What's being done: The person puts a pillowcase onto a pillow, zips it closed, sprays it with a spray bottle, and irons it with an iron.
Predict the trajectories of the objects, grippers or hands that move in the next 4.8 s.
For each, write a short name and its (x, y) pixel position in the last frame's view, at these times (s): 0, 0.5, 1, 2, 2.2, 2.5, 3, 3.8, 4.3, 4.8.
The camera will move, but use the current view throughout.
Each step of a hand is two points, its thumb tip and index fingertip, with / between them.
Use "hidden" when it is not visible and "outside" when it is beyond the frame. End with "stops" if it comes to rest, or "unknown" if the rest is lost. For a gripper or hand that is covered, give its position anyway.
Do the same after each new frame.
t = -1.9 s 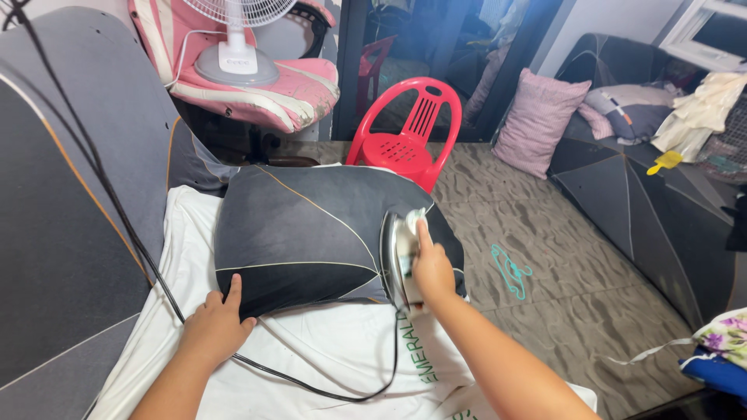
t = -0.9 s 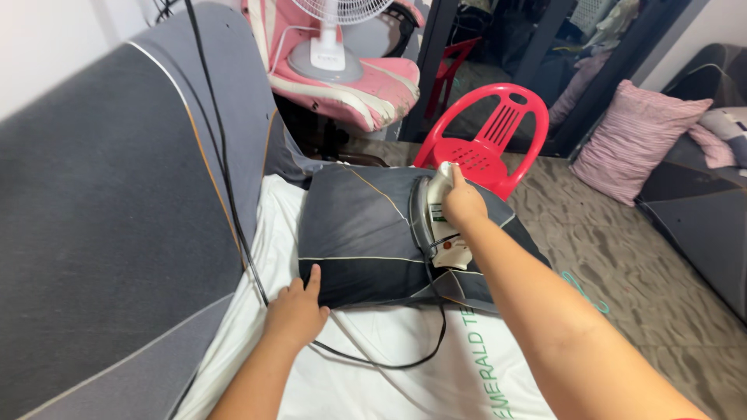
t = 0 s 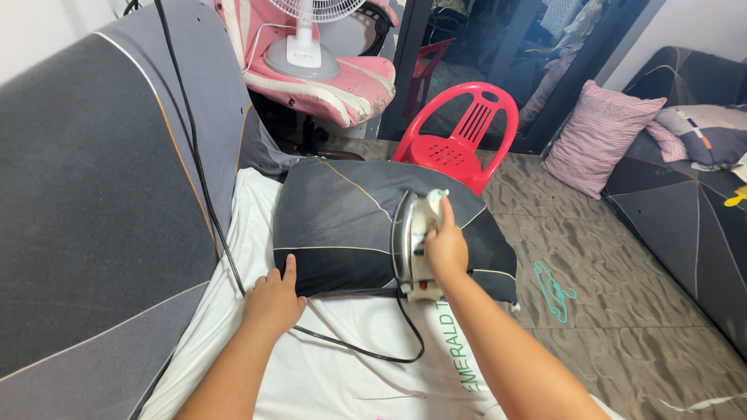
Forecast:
white and silver clothes iron: (419, 245) (417, 296) (382, 243) (395, 276) (392, 266) (387, 242) (391, 288) (341, 196) (350, 256) (368, 307)
right hand: (434, 230)/(446, 198) (432, 290)/(434, 248) (393, 222)/(399, 189) (411, 276)/(408, 237) (406, 264)/(412, 228) (399, 236)/(409, 204) (401, 274)/(397, 233) (358, 179)/(358, 143) (368, 246)/(365, 205) (382, 300)/(375, 255)

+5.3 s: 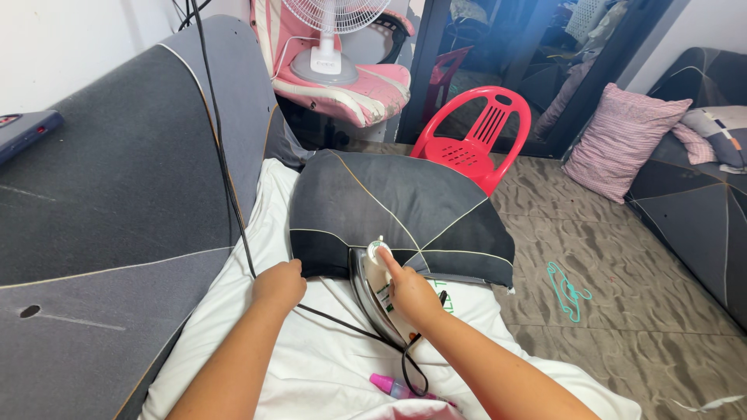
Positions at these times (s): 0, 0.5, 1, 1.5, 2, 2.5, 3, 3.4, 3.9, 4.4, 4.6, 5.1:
white and silver clothes iron: (384, 295) (399, 329) (361, 265) (346, 244) (348, 246) (351, 252) (369, 270) (394, 329) (394, 329) (394, 329) (389, 334) (377, 265)
gray and black geometric pillow: (397, 219) (397, 219) (397, 219) (397, 219) (397, 219) (397, 219) (397, 219) (397, 219) (388, 212) (425, 229) stops
left hand: (299, 280)/(295, 274) (287, 280)/(295, 267) (273, 230)/(274, 233) (270, 222)/(275, 225) (273, 221)/(277, 225) (274, 226)/(277, 231) (274, 231)/(274, 235) (286, 226)/(282, 226) (310, 269)/(311, 238) (337, 286)/(351, 276) (327, 269)/(336, 269) (281, 227)/(286, 220)
right hand: (396, 286)/(383, 248) (398, 315)/(397, 271) (368, 270)/(377, 261) (352, 259)/(358, 245) (356, 265)/(364, 254) (350, 280)/(356, 266) (355, 295)/(368, 281) (413, 258)/(416, 253) (478, 220)/(482, 227) (433, 300)/(436, 275) (390, 337)/(398, 312) (381, 238)/(389, 238)

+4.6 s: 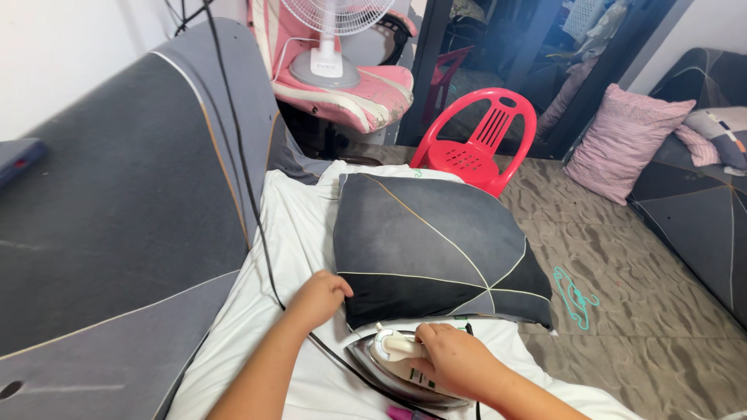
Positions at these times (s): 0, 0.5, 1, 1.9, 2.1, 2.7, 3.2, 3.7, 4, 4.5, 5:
white and silver clothes iron: (409, 365) (396, 293) (344, 216) (346, 292) (349, 321) (388, 218) (358, 186) (372, 218) (397, 266) (414, 267) (397, 192)
left hand: (339, 291)/(348, 291) (291, 249)/(295, 240) (310, 241)/(298, 236) (299, 241)/(293, 241) (299, 240)/(296, 241) (319, 232)/(318, 234) (309, 226)/(308, 228) (308, 236)/(304, 234) (314, 246)/(309, 245) (353, 303)/(350, 271) (349, 303)/(353, 272)
right hand: (411, 371)/(418, 342) (401, 265)/(409, 264) (340, 186)/(342, 170) (334, 276)/(323, 251) (336, 317)/(324, 278) (381, 193)/(386, 167) (345, 160)/(349, 142) (353, 191)/(351, 175) (381, 240)/(379, 214) (423, 246)/(433, 222) (393, 157)/(400, 141)

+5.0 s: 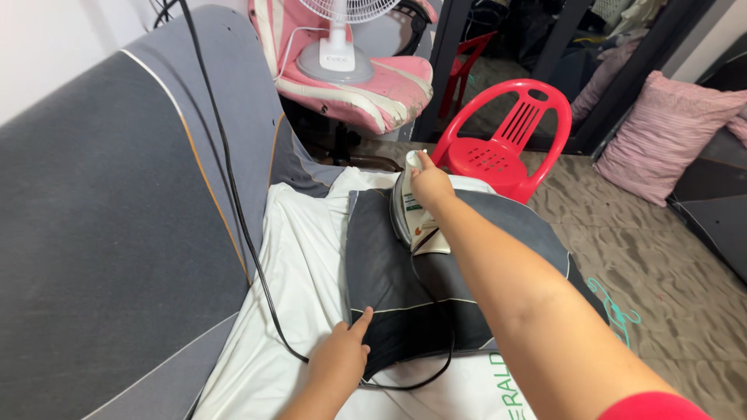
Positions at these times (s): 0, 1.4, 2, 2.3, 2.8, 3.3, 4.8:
white and silver clothes iron: (418, 207) (444, 314) (406, 215) (414, 253) (454, 370) (393, 273) outside
left hand: (365, 347)/(369, 308) (350, 357)/(361, 309) (351, 353)/(363, 305) (361, 340)/(338, 298) (364, 372)/(335, 306) (338, 351)/(321, 308) (336, 320)/(312, 306)
right hand: (414, 167)/(421, 147) (449, 285)/(457, 253) (398, 181)/(405, 162) (404, 220)/(403, 195) (451, 341)/(444, 298) (389, 240)/(402, 212) outside/(414, 368)

